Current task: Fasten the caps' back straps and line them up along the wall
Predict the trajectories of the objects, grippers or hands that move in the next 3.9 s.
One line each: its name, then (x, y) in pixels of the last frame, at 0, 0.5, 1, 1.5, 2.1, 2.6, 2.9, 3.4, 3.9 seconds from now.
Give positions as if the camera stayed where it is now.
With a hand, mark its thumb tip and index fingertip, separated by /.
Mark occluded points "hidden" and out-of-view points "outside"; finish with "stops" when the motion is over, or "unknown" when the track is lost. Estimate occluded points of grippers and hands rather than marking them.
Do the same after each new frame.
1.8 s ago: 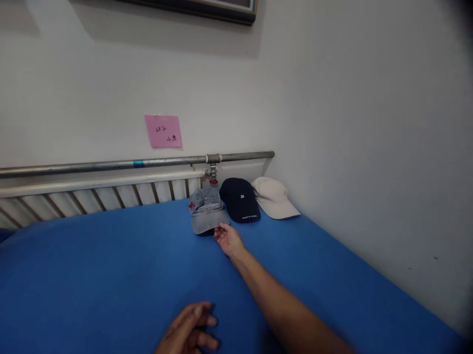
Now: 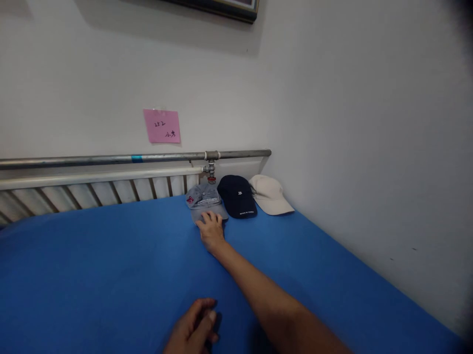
white cap with CK logo: outside outside outside outside (215, 282) (187, 346) (190, 331) (211, 292) (207, 304)
left hand: (216, 304)/(216, 302) (211, 301)/(212, 297) outside outside (174, 268)/(178, 271) (153, 264)/(156, 261) (155, 275)/(160, 273) (198, 331)/(199, 316) (185, 306)/(185, 302)
right hand: (200, 226)/(196, 224) (200, 244)/(193, 237) (208, 264)/(205, 258) (218, 280)/(213, 277) (239, 275)/(234, 271) (221, 299)/(208, 308) (224, 285)/(216, 289) (233, 268)/(227, 257) outside

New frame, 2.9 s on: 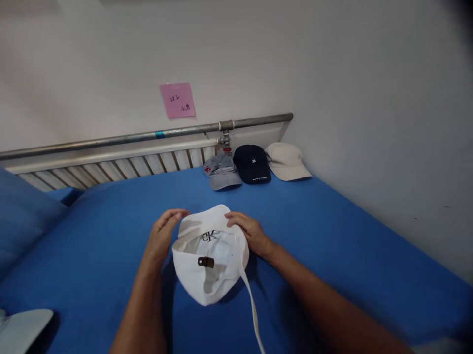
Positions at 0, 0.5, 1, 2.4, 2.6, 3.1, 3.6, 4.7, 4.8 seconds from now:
white cap with CK logo: (210, 254) (224, 232) (219, 235) (221, 241) (221, 242) (223, 242) (222, 244) stops
left hand: (182, 215)/(186, 214) (211, 244)/(212, 236) (202, 229)/(203, 229) (207, 229)/(204, 229) (208, 230)/(205, 229) (213, 231)/(210, 230) (217, 238)/(213, 233) (213, 243)/(212, 238) (214, 243)/(214, 238)
right hand: (234, 226)/(227, 228) (241, 216)/(236, 209) (262, 272)/(249, 271) (223, 230)/(225, 233) (222, 232)/(225, 235) (220, 232)/(220, 236) (222, 241)/(219, 233) (217, 245)/(218, 247) (218, 245)/(220, 248)

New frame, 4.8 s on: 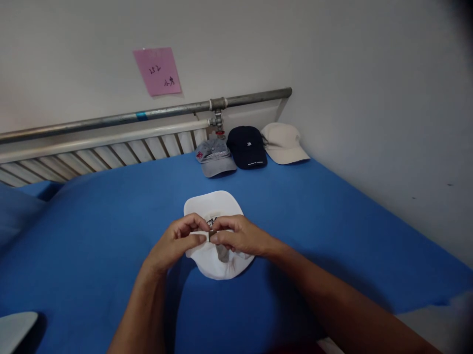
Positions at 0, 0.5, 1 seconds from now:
right hand: (210, 238)/(213, 240) (212, 236)/(218, 241) (214, 230)/(223, 238)

